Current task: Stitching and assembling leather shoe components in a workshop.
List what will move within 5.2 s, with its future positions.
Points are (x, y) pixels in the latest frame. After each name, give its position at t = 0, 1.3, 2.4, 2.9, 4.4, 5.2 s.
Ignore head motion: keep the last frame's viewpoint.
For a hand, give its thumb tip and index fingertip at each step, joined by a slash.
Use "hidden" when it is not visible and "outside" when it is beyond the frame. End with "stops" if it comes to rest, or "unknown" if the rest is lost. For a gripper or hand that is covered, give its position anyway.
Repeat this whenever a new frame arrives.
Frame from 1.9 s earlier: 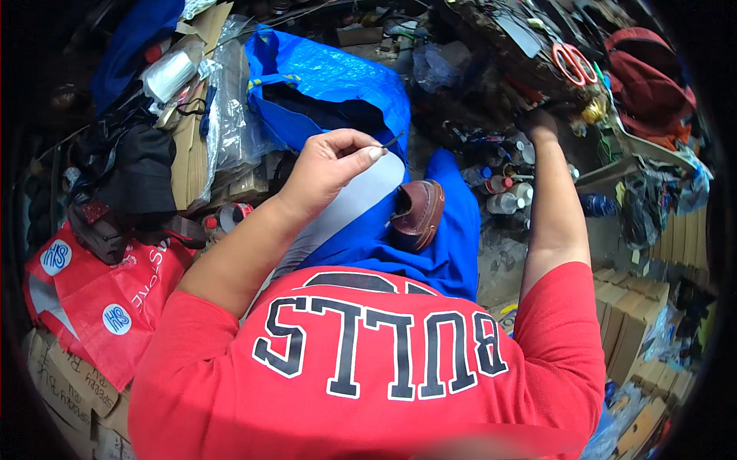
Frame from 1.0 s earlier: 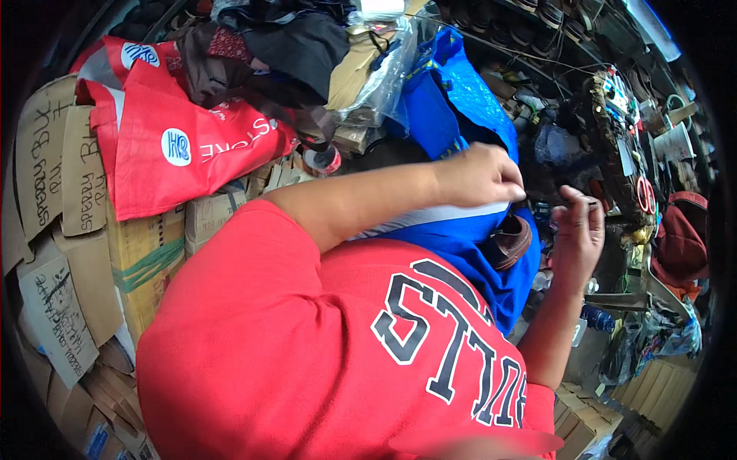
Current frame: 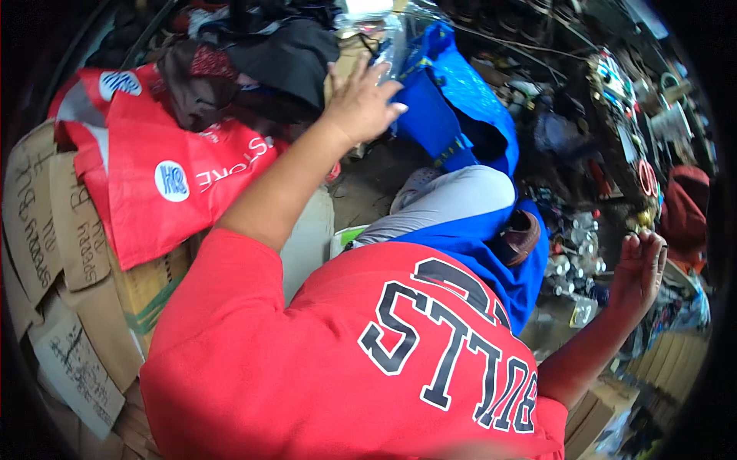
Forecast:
left hand: (400, 109)/(398, 86) (489, 175)/(496, 156) (316, 100)/(318, 98) (280, 73)/(285, 61) (234, 27)/(243, 24) (482, 168)/(484, 162)
right hand: (658, 252)/(654, 237) (526, 172)/(520, 159) (537, 197)/(526, 189) (569, 211)/(560, 202) (562, 222)/(554, 216) (542, 227)/(533, 238)

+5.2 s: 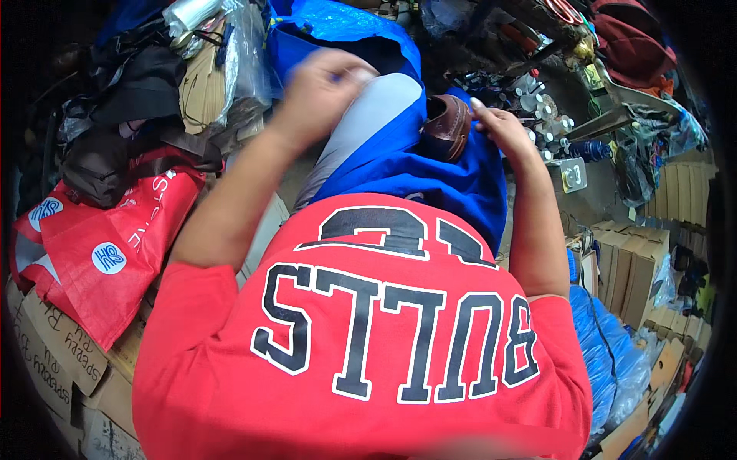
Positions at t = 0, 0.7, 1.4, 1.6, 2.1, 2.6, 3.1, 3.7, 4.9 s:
brown and navy leather shoe upper: (446, 127) (438, 107) (523, 138) (565, 201) (492, 225) hidden hidden hidden hidden
blue woven plastic bag: (346, 40) (346, 40) (346, 40) (346, 40) (346, 40) (346, 40) (345, 44) (336, 46) (326, 27)
left hand: (357, 77)/(358, 71) (428, 70)/(434, 74) (509, 76)/(506, 70) (504, 101)/(498, 94) (430, 75)/(428, 70) (310, 21)/(310, 27) (305, 92)/(305, 93) (379, 92)/(378, 91) outside
right hand: (471, 103)/(471, 120) (432, 185)/(431, 163) (519, 195)/(517, 191) (540, 243)/(542, 226) (476, 248)/(488, 236) (535, 169)/(525, 174) (503, 147)/(504, 140) (496, 138)/(500, 137) (469, 112)/(493, 67)

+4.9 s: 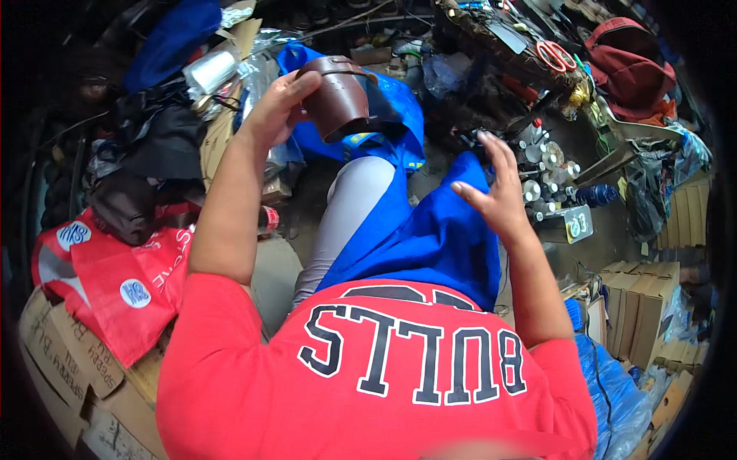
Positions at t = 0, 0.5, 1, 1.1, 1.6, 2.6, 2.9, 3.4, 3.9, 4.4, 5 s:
unstitched brown and navy leather shoe upper: (340, 98) (372, 196) (392, 170) (390, 168) (404, 171) (433, 161) (367, 115) (465, 187) (473, 197) (481, 230) (445, 212)
blue cloth: (432, 236) (432, 236) (432, 236) (432, 236) (432, 236) (432, 236) (432, 236) (432, 236) (432, 236) (432, 236) (358, 220)
long brown stitching thread: hidden (393, 167) (423, 132) (422, 133) (419, 123) (572, 207) (563, 243) hidden hidden hidden hidden
left hand: (312, 79)/(337, 75) (328, 198)/(361, 131) (372, 170)/(414, 175) (370, 169)/(417, 176) (396, 184)/(409, 176) (354, 155)/(379, 128) (300, 111)/(322, 83) (412, 167)/(451, 150) (431, 190)/(462, 164) (422, 198)/(422, 166) (271, 145)/(257, 131)
right hand: (458, 185)/(481, 137) (453, 182)/(447, 165) (503, 158)/(521, 125) (489, 157)/(490, 128) (433, 153)/(428, 149) (659, 232)/(650, 248) (683, 364)/(678, 366) (552, 298)/(568, 273) (557, 294)/(555, 300) (516, 228)/(506, 220) (459, 201)/(469, 218)

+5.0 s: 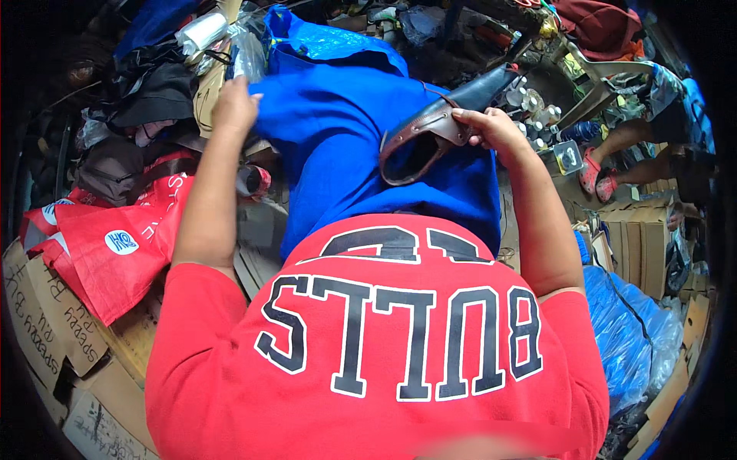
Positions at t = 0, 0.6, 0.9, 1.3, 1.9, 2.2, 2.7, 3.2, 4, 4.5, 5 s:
unstitched brown and navy leather shoe upper: (443, 124) (428, 129) (443, 130) (438, 129) (438, 123) (438, 123) (431, 131) (431, 135) (426, 135) (431, 128) (423, 134)
blue cloth: (357, 149) (409, 181) stops
left hand: (266, 85)/(251, 74) (390, 156)/(401, 125) (433, 136)/(439, 100) (426, 109)/(432, 84) (428, 90)/(444, 85) (436, 86)/(443, 80) (436, 174)/(425, 126) (435, 127)/(421, 108) (414, 125)/(405, 72) (434, 175)/(425, 122) (487, 288)/(538, 272)
right hand: (455, 110)/(467, 129) (424, 127)/(443, 143) (464, 122)/(471, 141) (495, 152)/(499, 148) (482, 109)/(481, 101) (468, 114)/(463, 117) (442, 128)/(444, 135) (465, 85)/(465, 88) (439, 115)/(455, 107) (443, 122)/(456, 116) (439, 115)/(448, 114)

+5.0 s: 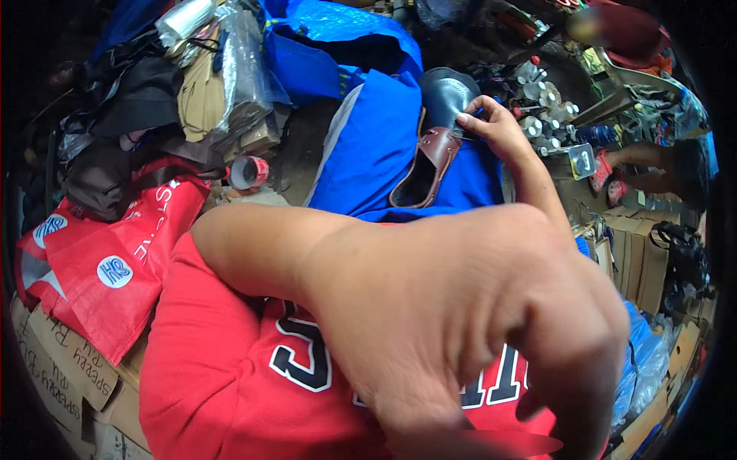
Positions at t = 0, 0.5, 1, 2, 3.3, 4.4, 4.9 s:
long brown stitching thread: hidden hidden (472, 159) (522, 159) (356, 116) (455, 193) (458, 190)
left hand: (491, 409)/(540, 392) (471, 432)/(515, 420) outside (441, 132)/(424, 122) (197, 54)/(197, 72) unknown
right hand: (456, 117)/(466, 115) (458, 120)/(467, 110) (467, 162)/(473, 155) (644, 226)/(644, 216) (668, 286)/(671, 270) (495, 212)/(495, 197) (488, 186)/(491, 175)

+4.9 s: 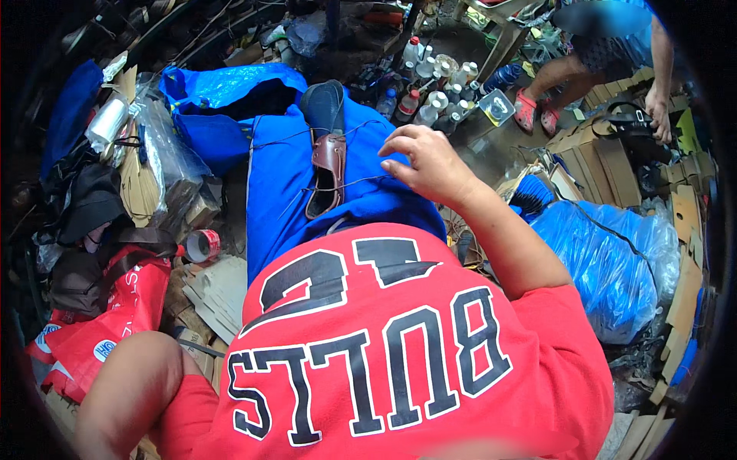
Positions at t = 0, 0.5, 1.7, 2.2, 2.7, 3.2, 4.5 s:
long brown stitching thread: (363, 181) (335, 189) (314, 224) (273, 141) (321, 129) (344, 129) (344, 132)
metal stitching needle: hidden hidden (381, 196) (361, 176) (350, 131) stops
right hand: (387, 164)/(387, 154) (367, 189)/(363, 181) (387, 168)/(371, 159) (385, 173)/(384, 165) (378, 138)/(364, 129) (366, 129)/(356, 127) (366, 128)/(354, 124)

